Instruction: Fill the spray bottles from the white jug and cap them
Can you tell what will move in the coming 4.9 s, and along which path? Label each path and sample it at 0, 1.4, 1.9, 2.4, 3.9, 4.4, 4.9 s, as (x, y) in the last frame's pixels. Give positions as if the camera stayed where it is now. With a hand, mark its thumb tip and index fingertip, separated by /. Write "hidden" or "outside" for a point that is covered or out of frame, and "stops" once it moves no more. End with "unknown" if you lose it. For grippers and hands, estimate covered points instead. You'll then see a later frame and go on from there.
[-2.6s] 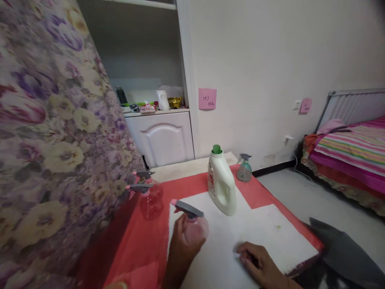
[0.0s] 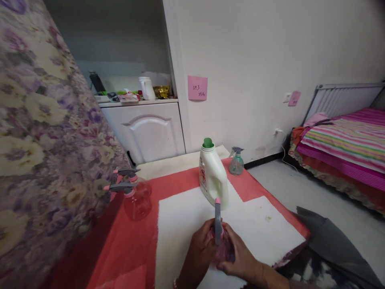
clear pink spray bottle body: (223, 250) hidden (222, 245) (224, 245) (218, 246) (219, 247) (216, 239)
grey and pink spray head with tube: (218, 221) (215, 220) (217, 219) (217, 222) (156, 225) (169, 224) (163, 235)
left hand: (222, 235)/(223, 223) (225, 235)/(224, 225) (224, 234)/(223, 225) (225, 234)/(220, 223) (173, 228)/(171, 215) (161, 236)/(166, 231) (155, 244)/(159, 241)

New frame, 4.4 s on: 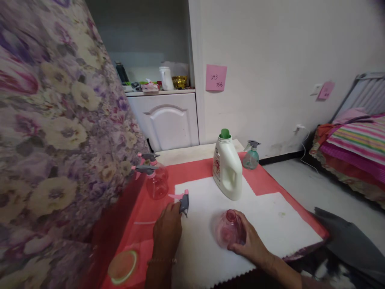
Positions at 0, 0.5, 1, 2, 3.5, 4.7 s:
clear pink spray bottle body: (229, 230) (227, 222) (223, 219) (224, 220) (217, 221) (217, 221)
grey and pink spray head with tube: (183, 204) (178, 213) stops
white jug with green spout: (227, 166) (227, 166) (227, 166) (232, 167) (294, 219) (287, 210)
left hand: (178, 213)/(181, 209) (172, 219)/(174, 217) (224, 224)/(213, 201) (226, 233)/(218, 204) (219, 227)/(217, 204) (218, 226)/(217, 204)
right hand: (231, 246)/(230, 213) (228, 238)/(228, 208) (232, 233)/(233, 201) (237, 166)/(241, 170) (288, 208)/(264, 187) (286, 202)/(257, 185)

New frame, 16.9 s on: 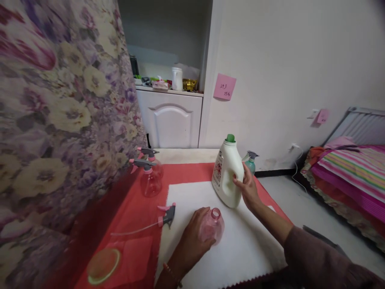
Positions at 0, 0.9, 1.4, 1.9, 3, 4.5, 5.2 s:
clear pink spray bottle body: (212, 227) (217, 229) (217, 230) (217, 230) (217, 230) (217, 230) (221, 232)
grey and pink spray head with tube: (168, 215) (168, 215) (169, 214) (170, 213) (190, 191) (221, 205) (223, 204)
left hand: (208, 238)/(211, 209) (217, 246)/(214, 211) unknown
right hand: (234, 179)/(243, 163) (235, 237)/(232, 219) (235, 244)/(231, 230) (235, 242)/(231, 229) (236, 241)/(231, 231) (240, 232)/(235, 225) (223, 217)/(220, 214)

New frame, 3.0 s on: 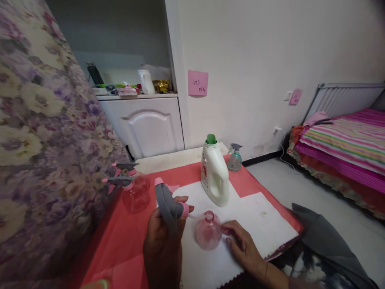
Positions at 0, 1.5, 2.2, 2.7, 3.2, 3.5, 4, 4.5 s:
clear pink spray bottle body: (209, 230) (209, 230) (213, 233) (213, 236) (210, 232) (211, 233) (218, 234) (235, 246)
grey and pink spray head with tube: (169, 204) (210, 207) (210, 207) (214, 208) (210, 207) (210, 206) (212, 207) (227, 215)
left hand: (184, 209)/(178, 202) (211, 219)/(210, 211) (210, 226)/(207, 210) (208, 230)/(205, 211) (209, 228)/(205, 208) (209, 226)/(206, 208) (227, 229)/(221, 212) (244, 243)/(234, 219)
right hand: (228, 239)/(222, 230) (230, 230)/(224, 224) (208, 221)/(206, 218) (210, 222)/(212, 216) (213, 220)/(211, 217) (209, 222)/(211, 214) (217, 226)/(213, 218) (237, 234)/(231, 227)

